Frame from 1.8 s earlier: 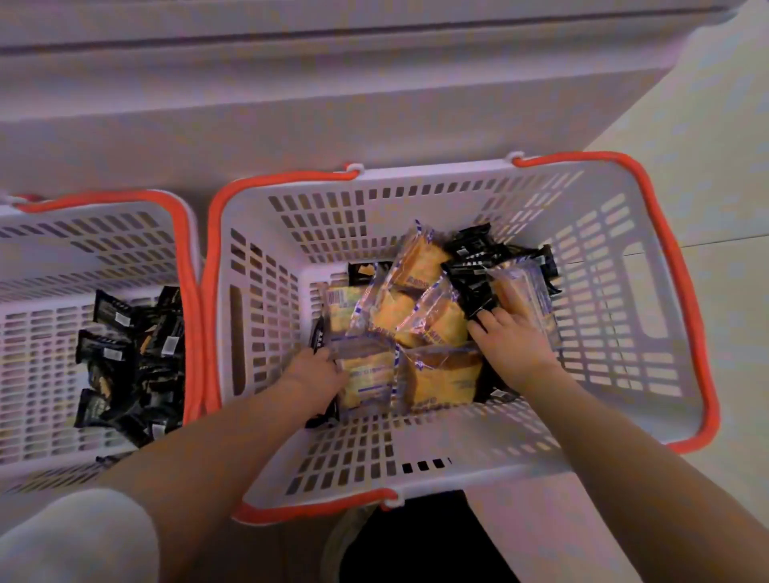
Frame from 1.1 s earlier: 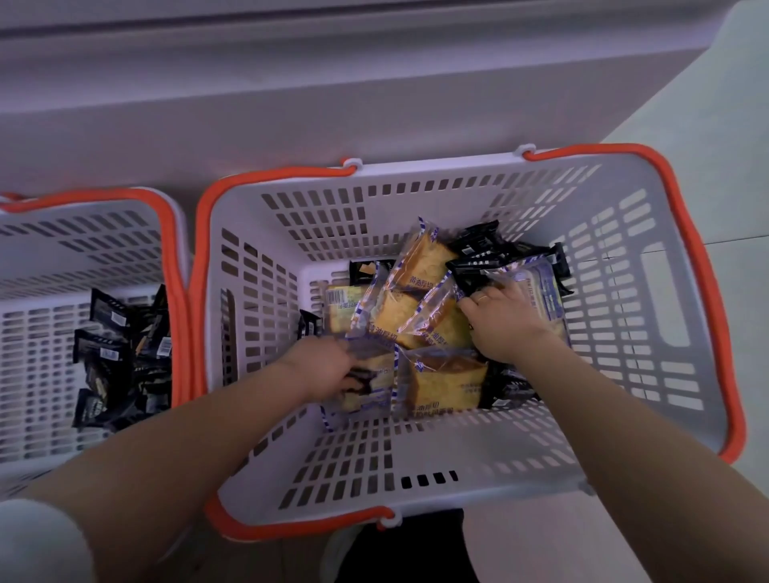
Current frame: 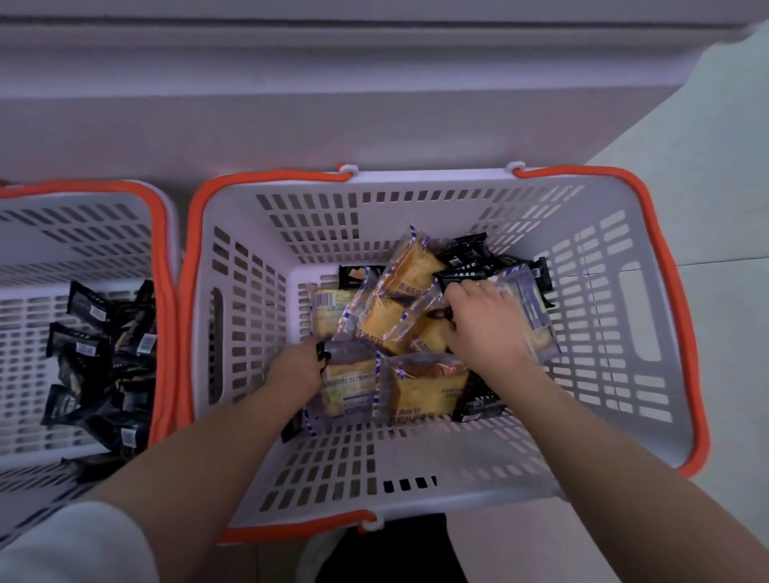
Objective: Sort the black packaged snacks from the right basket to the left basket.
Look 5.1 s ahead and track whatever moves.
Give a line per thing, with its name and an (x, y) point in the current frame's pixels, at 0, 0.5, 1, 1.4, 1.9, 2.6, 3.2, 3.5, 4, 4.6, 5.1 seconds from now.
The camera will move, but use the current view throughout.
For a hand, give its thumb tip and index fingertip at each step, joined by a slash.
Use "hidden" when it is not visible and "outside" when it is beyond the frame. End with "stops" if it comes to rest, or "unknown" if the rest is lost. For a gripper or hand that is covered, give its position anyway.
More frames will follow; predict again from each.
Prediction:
first bunch of black snack packets: (310, 373) (113, 304) outside (127, 422) hidden hidden hidden hidden hidden hidden hidden
second bunch of black snack packets: (454, 291) (273, 262) (141, 324) (150, 319) (150, 319) hidden hidden hidden hidden hidden hidden
third bunch of black snack packets: (466, 252) (466, 252) (466, 252) (466, 252) (466, 252) (466, 252) (466, 252) (466, 252) (481, 266) (476, 282) (450, 255)
fourth bunch of black snack packets: hidden hidden hidden hidden hidden hidden (511, 316) (498, 313) (504, 313) (493, 316) (515, 325)
yellow bread in clear wrapper: (525, 310) (525, 310) (525, 310) (525, 310) (525, 310) (486, 304) (351, 356) (345, 351) stops
left hand: (315, 366)/(314, 345) (132, 297)/(91, 271) outside (133, 431)/(141, 397) (334, 364)/(347, 351) (459, 321)/(450, 308) (353, 321)/(349, 301) (448, 302)/(456, 262) (468, 288)/(470, 236) (465, 302)/(483, 252) (458, 285)/(451, 229)
right hand: (451, 313)/(448, 295) (213, 245)/(227, 237) (36, 390)/(75, 366) (123, 373)/(114, 343) (432, 332)/(435, 323) (469, 316)/(510, 298) (434, 330)/(434, 337) (504, 332)/(490, 322) (503, 311)/(515, 301) (476, 333)/(497, 304) (503, 327)/(522, 316)

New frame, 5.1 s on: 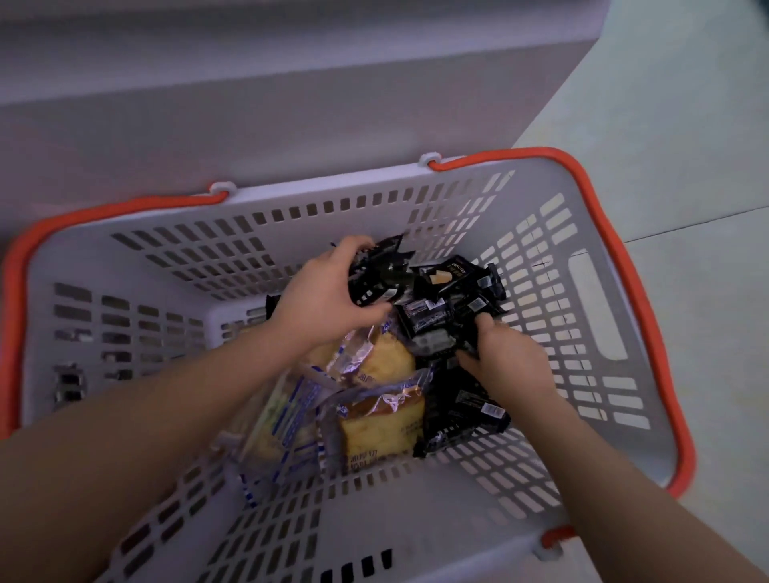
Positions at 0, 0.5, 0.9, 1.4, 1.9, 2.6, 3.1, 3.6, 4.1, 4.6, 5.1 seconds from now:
third bunch of black snack packets: (377, 272) outside outside outside hidden hidden hidden hidden hidden hidden hidden
fourth bunch of black snack packets: (469, 337) (160, 328) outside outside outside hidden hidden hidden hidden hidden hidden
fifth bunch of black snack packets: hidden hidden hidden hidden hidden (443, 374) (443, 374) (438, 333) (447, 372) (414, 345) (296, 353)
sixth bunch of black snack packets: hidden hidden hidden hidden hidden (479, 368) (479, 346) (482, 345) (481, 399) (450, 406) (427, 392)
left hand: (392, 305)/(375, 240) outside outside outside outside/(38, 503) (438, 428)/(434, 399) (444, 415)/(437, 396) (445, 350)/(430, 339) (461, 396)/(447, 348) (419, 380)/(420, 317) (309, 372)/(276, 324)
right hand: (455, 341)/(475, 325) (27, 342)/(89, 286) outside outside (157, 485)/(173, 420) (484, 396)/(478, 375) (491, 348)/(493, 329) (490, 353)/(498, 333) (504, 402)/(492, 390) (457, 417)/(450, 368) (410, 386)/(430, 347)

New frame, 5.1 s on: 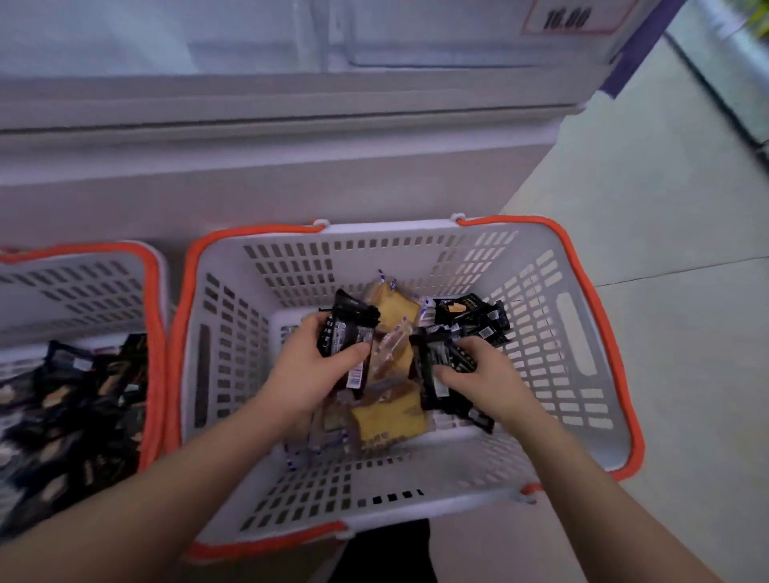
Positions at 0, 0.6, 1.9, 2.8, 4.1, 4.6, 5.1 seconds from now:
fifth bunch of black snack packets: (348, 337) (27, 418) hidden hidden hidden hidden hidden
sixth bunch of black snack packets: (442, 370) (52, 411) hidden hidden hidden hidden hidden
seventh bunch of black snack packets: hidden (462, 408) (462, 408) (486, 408) (457, 338) (447, 340) (372, 335)
eighth bunch of black snack packets: hidden hidden (482, 390) (503, 367) (460, 310) (447, 312) (451, 341)
left hand: (365, 339)/(342, 309) (9, 430)/outside (424, 409)/(430, 393) (471, 402)/(473, 389) (459, 359)/(448, 328) (443, 358)/(434, 326) (381, 353)/(368, 309)
right hand: (430, 363)/(445, 340) (35, 411)/(75, 378) (496, 404)/(501, 397) (494, 363)/(492, 362) (473, 319)/(463, 295) (475, 324)/(455, 292) (432, 351)/(443, 320)

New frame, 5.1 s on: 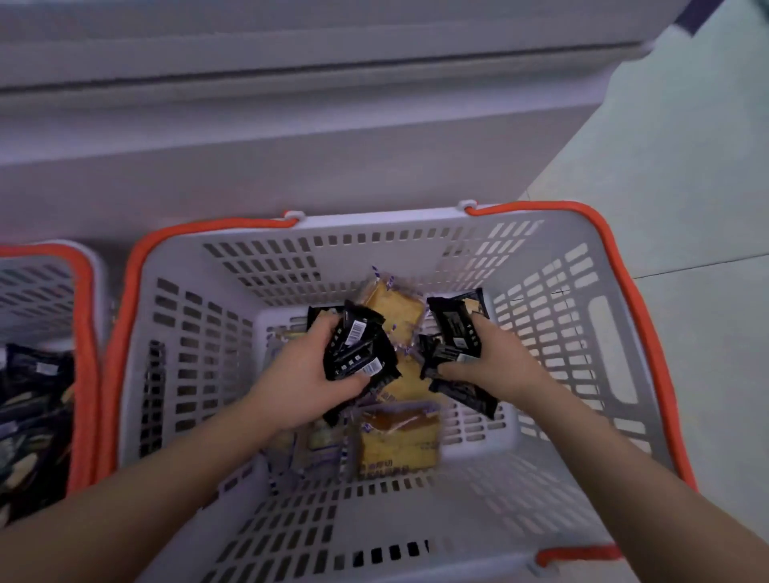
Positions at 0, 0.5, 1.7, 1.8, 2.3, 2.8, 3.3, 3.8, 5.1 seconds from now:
seventh bunch of black snack packets: (358, 351) outside (4, 488) (4, 488) (4, 488) hidden hidden hidden hidden
eighth bunch of black snack packets: (457, 351) (86, 377) (50, 420) (50, 420) hidden hidden hidden hidden hidden
black snack packet: (327, 318) (327, 318) (327, 318) (327, 318) (327, 318) (350, 317) (374, 328) (373, 348) (312, 336)
pair of black snack packets: hidden (456, 322) (456, 322) (456, 322) (456, 322) (456, 322) (456, 322) (451, 329) (444, 353)
yellow bread in clear wrapper: (393, 310) (393, 310) (393, 310) (393, 310) (375, 310) (379, 364) (363, 376) (368, 370) (368, 370)
left hand: (369, 374)/(355, 318) outside (136, 454)/(171, 416) (221, 430)/(249, 398) (337, 342)/(331, 306) (336, 323)/(334, 307) (366, 335)/(376, 315) (356, 355)/(372, 321) (304, 338)/(311, 327)
right hand: (433, 367)/(448, 327) outside/(20, 355) (244, 398)/(211, 356) (323, 370)/(300, 336) (387, 304)/(391, 285) (405, 400)/(409, 366) (392, 393)/(372, 376) (446, 357)/(428, 326) (434, 368)/(440, 338)

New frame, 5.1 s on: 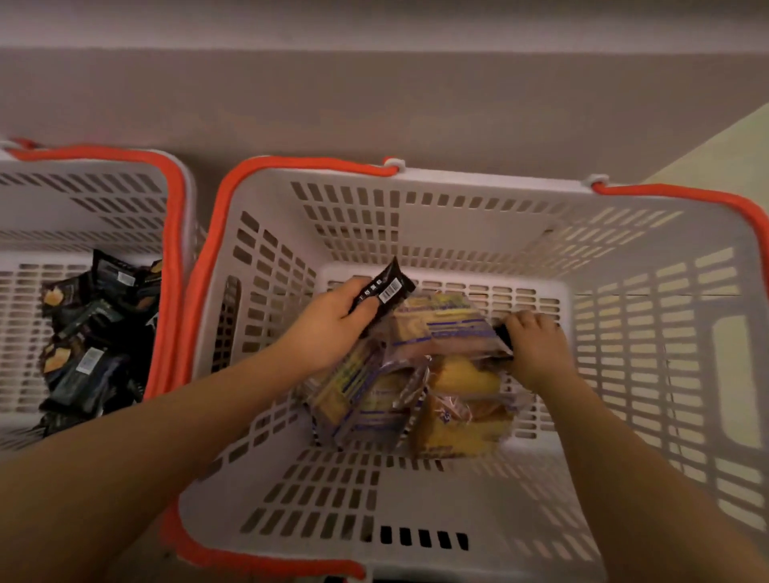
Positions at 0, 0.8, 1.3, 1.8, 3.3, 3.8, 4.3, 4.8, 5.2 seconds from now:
black snack packet: (384, 292) (137, 386) outside outside hidden hidden hidden hidden hidden
pair of black snack packets: (507, 337) (293, 300) outside outside hidden hidden hidden hidden hidden
yellow bread in clear wrapper: (412, 331) (412, 331) (412, 331) hidden (448, 355) (486, 412) (523, 424) (542, 405) (542, 405)
yellow bread in clear wrapper: hidden hidden hidden hidden (377, 313) (377, 313) (377, 313) (374, 316) (436, 301)
yellow bread in clear wrapper: (382, 406) (382, 406) (382, 406) (382, 406) (382, 406) (382, 406) (382, 384) (368, 404) (391, 435)
left hand: (375, 293)/(382, 283) (245, 356)/(193, 297) (10, 396)/outside (131, 392)/(164, 360) (415, 343)/(408, 326) (449, 401)/(471, 400) (405, 385)/(408, 359) (376, 407)/(382, 376) (365, 423)/(379, 401)
right hand: (493, 350)/(505, 320) (225, 257)/(286, 253) outside (286, 326)/(278, 338) (487, 363)/(505, 389) (471, 380)/(454, 389) (473, 383)/(478, 391) (403, 347)/(400, 362) (480, 300)/(487, 306)

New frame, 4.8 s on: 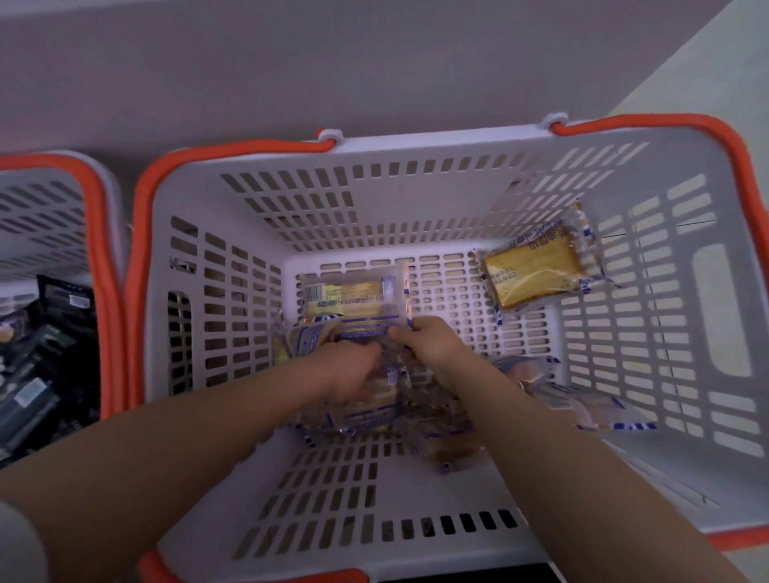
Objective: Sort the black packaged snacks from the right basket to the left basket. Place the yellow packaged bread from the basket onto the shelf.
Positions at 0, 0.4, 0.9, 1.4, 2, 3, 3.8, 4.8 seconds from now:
white basket with orange handles (black snacks): (50, 307) (50, 307) (50, 307) (50, 307) (50, 307) outside outside outside
white basket with orange handles (yellow bread): (439, 343) (439, 343) (439, 343) (439, 343) (439, 343) (439, 343) (439, 343) (416, 360)
yellow bread in clear wrapper: (292, 346) (292, 346) (266, 332) (337, 359) (280, 419) stops
yellow bread in clear wrapper: (352, 299) (413, 274) (422, 253) stops
yellow bread in clear wrapper: (361, 391) (387, 417) (371, 369) (394, 348) hidden hidden hidden (310, 433)
left hand: (369, 392)/(371, 359) (359, 411)/(370, 386) (318, 341)/(279, 275) (350, 319)/(344, 292) (76, 478)/(71, 467) outside outside (129, 465)/(149, 437)
right hand: (388, 327)/(387, 342) (459, 266)/(465, 271) (352, 352)/(362, 315) (428, 314)/(429, 311) (132, 390)/(155, 393) outside outside (319, 538)/(326, 498)

